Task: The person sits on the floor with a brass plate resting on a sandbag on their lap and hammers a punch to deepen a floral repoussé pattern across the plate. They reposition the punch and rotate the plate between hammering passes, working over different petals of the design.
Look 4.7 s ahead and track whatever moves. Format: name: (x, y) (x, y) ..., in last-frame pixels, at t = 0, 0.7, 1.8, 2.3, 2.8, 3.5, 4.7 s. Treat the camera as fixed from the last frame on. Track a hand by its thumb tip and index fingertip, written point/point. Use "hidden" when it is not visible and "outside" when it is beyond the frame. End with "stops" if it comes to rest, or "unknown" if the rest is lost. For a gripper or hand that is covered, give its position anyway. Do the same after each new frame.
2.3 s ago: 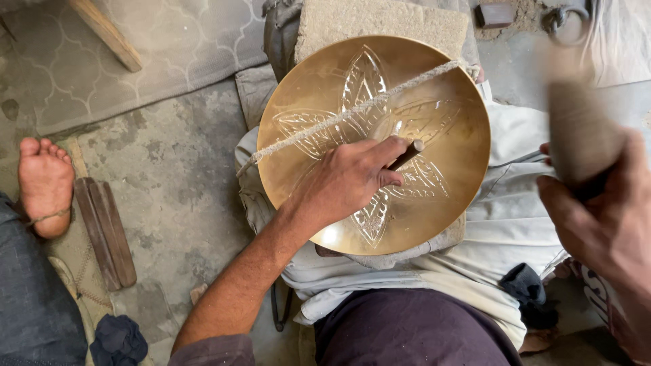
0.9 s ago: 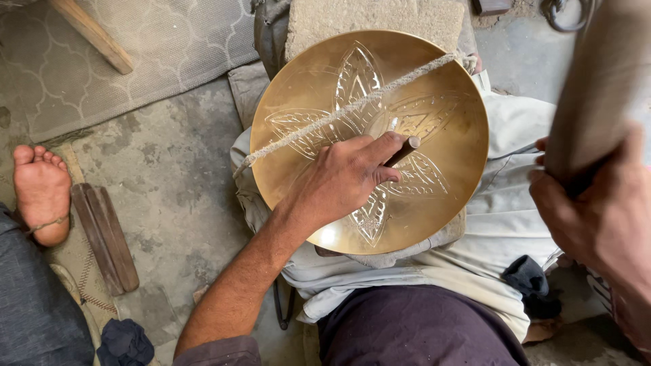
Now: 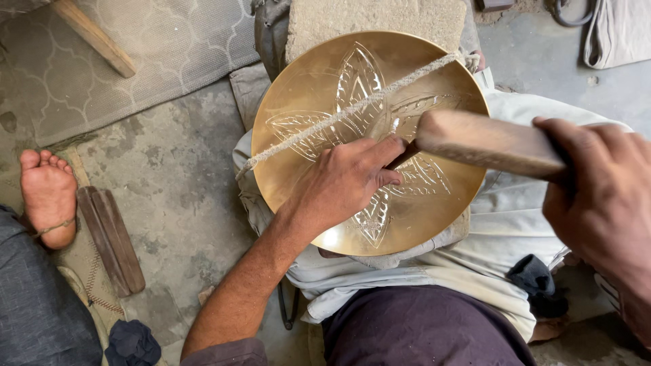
metal punch: (403, 156) (396, 153) (371, 158) (373, 157) (368, 164) (366, 156) (362, 151)
long wooden mallet stick: (534, 155) (588, 112) (491, 109) (458, 139) (464, 106) (457, 94) (439, 88)
left hand: (402, 179)/(402, 146) (400, 173)/(394, 144) (383, 178)/(372, 153) (384, 179)/(371, 153) (382, 181)/(369, 158) (384, 171)/(368, 151) (380, 165)/(359, 154)
right hand: (547, 172)/(564, 130) (539, 170)/(591, 131) (474, 157)/(511, 106) (476, 157)/(489, 144) (455, 155)/(483, 129) (462, 126)/(482, 84) (450, 116)/(470, 93)

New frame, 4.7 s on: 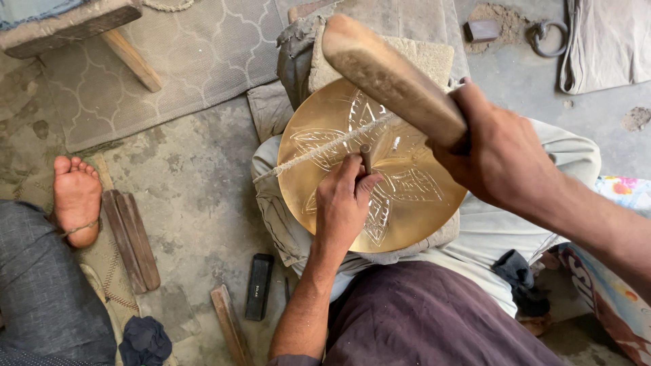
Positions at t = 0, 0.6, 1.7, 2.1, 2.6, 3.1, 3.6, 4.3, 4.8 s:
metal punch: (366, 161) (364, 163) (362, 169) (361, 167) (359, 165) (347, 175) (352, 176) (351, 174) (356, 173)
long wooden mallet stick: (432, 110) (429, 106) (446, 128) (423, 99) (420, 118) (436, 104) (447, 103) (403, 103) (460, 108)
left hand: (382, 173)/(363, 163) (381, 173)/(362, 169) (380, 173)/(360, 171) (378, 173)/(361, 174) (378, 173)/(360, 172) (370, 177)/(356, 174) (372, 177)/(358, 180) (371, 176)/(356, 181) (377, 176)/(361, 178)
right hand: (441, 133)/(458, 114) (446, 138)/(467, 110) (447, 122)/(459, 110) (435, 134)/(452, 103) (440, 125)/(453, 108) (471, 135)/(442, 62) (420, 106)/(381, 83) (430, 107)/(407, 67) (453, 114)/(420, 88)

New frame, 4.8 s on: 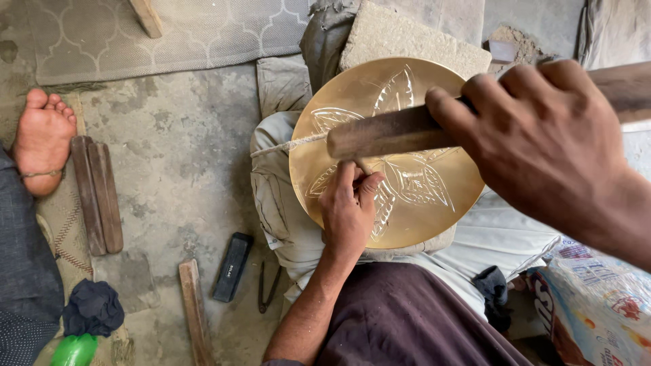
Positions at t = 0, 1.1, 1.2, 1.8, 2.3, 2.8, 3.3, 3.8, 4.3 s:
long wooden mallet stick: (483, 117) (472, 115) (470, 111) (453, 105) (471, 117) (472, 112) (477, 117) (433, 103) (443, 104)
right hand: (475, 122)/(447, 91) (477, 113)/(444, 81) (476, 105)/(436, 79) (480, 102)/(456, 74) (483, 116)/(443, 94) (477, 109)/(440, 84) (458, 116)/(425, 90) (463, 118)/(444, 69) (473, 109)/(448, 72)

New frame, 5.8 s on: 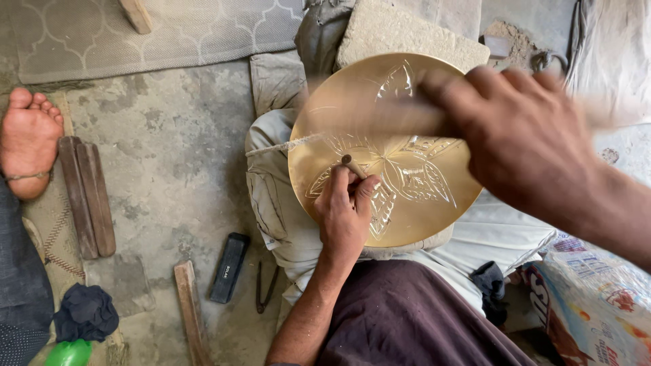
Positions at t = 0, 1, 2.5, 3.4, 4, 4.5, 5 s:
long wooden mallet stick: (458, 115) (471, 114) (471, 117) (452, 117) (480, 123) stops
left hand: (378, 178)/(360, 165) (376, 177)/(358, 172) stops
right hand: (479, 114)/(434, 85) (478, 110)/(450, 84) (460, 114)/(418, 91) (462, 104)/(430, 84) (464, 124)/(432, 100) (466, 124)/(433, 101) (463, 135)/(435, 103)

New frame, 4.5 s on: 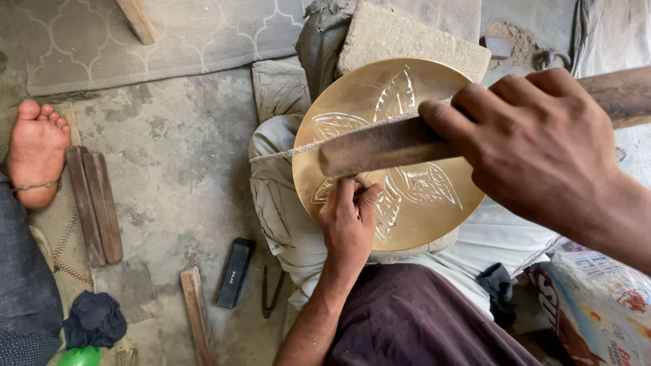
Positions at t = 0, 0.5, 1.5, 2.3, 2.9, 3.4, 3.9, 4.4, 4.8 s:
metal punch: (361, 181) (361, 179) (359, 179) (359, 177) (360, 185) (242, 209) (262, 216) (256, 242) (257, 252)
long wooden mallet stick: (480, 127) (485, 127) (467, 130) (445, 118) (489, 151) (465, 248) stops
black cloth: (496, 291) (496, 291) (496, 291) (496, 291) (496, 291) (496, 291) (534, 270) hidden hidden
left hand: (379, 184)/(364, 181) (378, 182)/(362, 179) (379, 183)/(361, 180) (378, 184)/(361, 184) (374, 188)/(358, 182) (269, 209)/(247, 204) (286, 214)/(267, 208) (277, 238)/(257, 233) (282, 245)/(264, 242)
right hand: (469, 126)/(436, 104) (467, 136)/(438, 105) (474, 121)/(443, 99) (455, 125)/(434, 79) (477, 155)/(458, 123) (530, 235)/(522, 230) (516, 266)/(519, 257) (503, 321)/(507, 312) (461, 316)/(468, 306)

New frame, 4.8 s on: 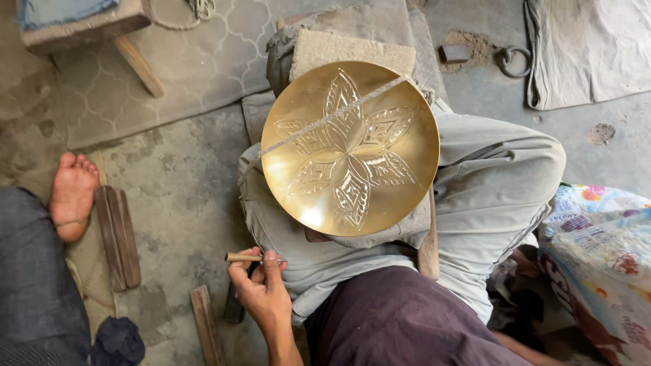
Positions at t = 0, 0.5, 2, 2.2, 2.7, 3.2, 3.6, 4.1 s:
metal punch: (248, 258) (248, 249) (257, 237) (249, 245) (245, 252) (240, 242) (232, 235) (239, 225)
left hand: (271, 251)/(256, 250) (270, 237)/(254, 238) (277, 215)/(256, 214) (268, 221)/(251, 223) (259, 225)/(242, 227) (257, 215)/(239, 217) (250, 211)/(231, 211) (258, 204)/(240, 201)
right hand: (469, 318)/(478, 307) (478, 252)/(490, 239) (469, 240)/(473, 226) (476, 279)/(480, 269) (483, 281)/(489, 273) (484, 289)/(490, 283) (486, 300)/(491, 294) (479, 298)/(484, 293)

